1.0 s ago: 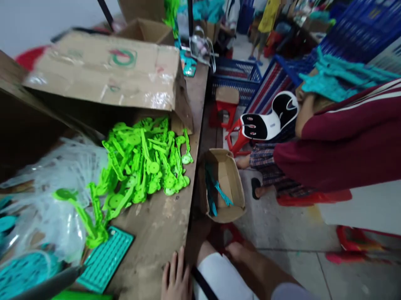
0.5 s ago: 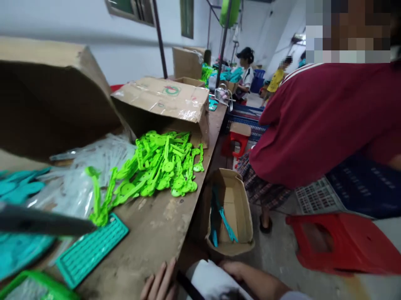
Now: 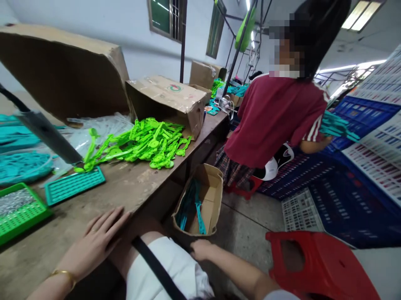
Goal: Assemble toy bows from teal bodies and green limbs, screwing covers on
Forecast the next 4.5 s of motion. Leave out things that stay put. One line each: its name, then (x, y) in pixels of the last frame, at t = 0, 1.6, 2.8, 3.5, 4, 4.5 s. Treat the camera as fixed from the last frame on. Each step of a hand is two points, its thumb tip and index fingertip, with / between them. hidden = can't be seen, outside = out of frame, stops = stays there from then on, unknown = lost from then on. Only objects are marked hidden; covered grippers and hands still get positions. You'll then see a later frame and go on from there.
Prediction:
teal plastic bow body: (199, 212) (205, 194) (182, 204) (158, 191) (141, 180) (121, 168)
cardboard box heaped with teal bow bodies: (335, 129) (335, 129) (335, 129) (335, 129) (335, 129) (236, 175)
right hand: (188, 258)/(189, 253) (200, 190)/(200, 195) (178, 237)/(182, 214) (198, 199)/(200, 201) (224, 134)/(226, 133) (225, 136)/(224, 135)

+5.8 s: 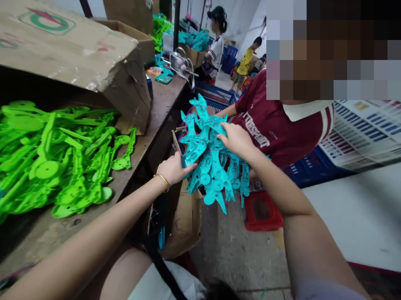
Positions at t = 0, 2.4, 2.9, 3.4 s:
cardboard box heaped with teal bow bodies: (214, 158) (195, 188) (192, 212) (200, 215)
right hand: (219, 135)/(220, 125) (243, 193)/(246, 186) (231, 215)/(229, 209) (233, 226)/(231, 223)

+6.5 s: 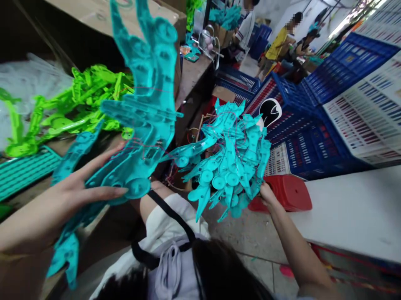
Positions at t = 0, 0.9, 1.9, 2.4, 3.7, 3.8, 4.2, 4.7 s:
teal plastic bow body: (75, 158) (75, 158) (75, 158) (67, 184) hidden hidden hidden hidden
cardboard box heaped with teal bow bodies: (229, 158) (198, 148) (194, 140) stops
bunch of teal bow bodies: (138, 125) (185, 143) hidden hidden hidden hidden hidden hidden
small teal tray of button batteries: (26, 171) (26, 171) (26, 171) (26, 171) (26, 171) (26, 171) (26, 171) (17, 174)
left hand: (129, 185)/(124, 147) (181, 157)/(182, 140) (57, 172)/(54, 167) (75, 231)/(38, 235) unknown
right hand: (250, 180)/(248, 181) (216, 171)/(215, 169) (233, 161)/(236, 158) (134, 175)/(131, 157) unknown

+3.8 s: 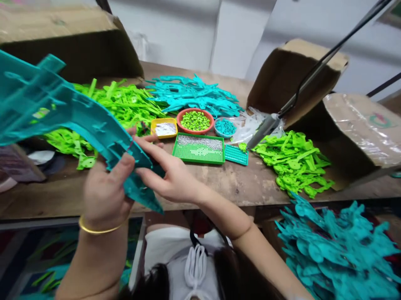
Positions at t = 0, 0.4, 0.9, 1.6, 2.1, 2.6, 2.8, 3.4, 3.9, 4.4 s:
teal plastic bow body: (56, 100) (166, 126) (167, 126) (192, 136) (199, 139) stops
small teal tray of button batteries: (236, 154) (236, 154) (236, 157) (238, 165) stops
left hand: (140, 153)/(140, 140) (189, 145)/(185, 144) (184, 144)/(182, 146) (203, 153)/(206, 159) (213, 166)/(209, 162) (212, 164)/(209, 164) (211, 163)/(211, 164) (212, 159)/(210, 164) (207, 156)/(209, 162) (209, 156)/(207, 165)
right hand: (135, 173)/(127, 138) (227, 158)/(227, 156) (232, 166)/(230, 164) (232, 162)/(232, 162) (214, 164)/(210, 163) (243, 160)/(243, 159) (226, 161)/(224, 161) (246, 159)/(245, 159) (209, 163)/(205, 163) (207, 164)/(210, 165)

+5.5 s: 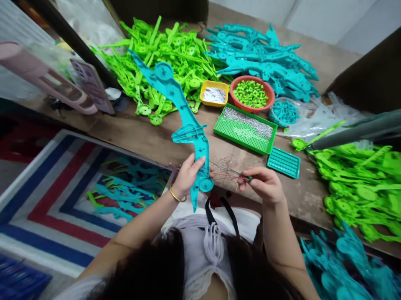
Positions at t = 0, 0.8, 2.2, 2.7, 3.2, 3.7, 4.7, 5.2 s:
teal plastic bow body: (190, 131) (197, 138) (209, 170) (240, 167) stops
thin wires with LEDs and switch: (229, 171) (226, 174) (293, 174) (232, 173) (231, 165) (244, 176) (253, 189) hidden
left hand: (207, 156)/(204, 159) (213, 160)/(210, 163) (239, 183)/(234, 184) (235, 158)/(237, 161) (237, 175)/(238, 181) (214, 137)/(220, 145) (231, 177)/(232, 167) (228, 170)/(228, 169)
right hand: (251, 182)/(244, 173) (246, 175)/(241, 167) (313, 174)/(325, 152) (236, 189)/(233, 185) (236, 172)/(231, 168) (362, 180)/(371, 180) unknown

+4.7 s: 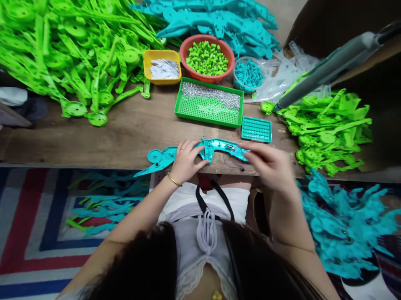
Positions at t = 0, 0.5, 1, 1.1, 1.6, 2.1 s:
left hand: (208, 160)/(206, 149) (202, 154)/(202, 153) stops

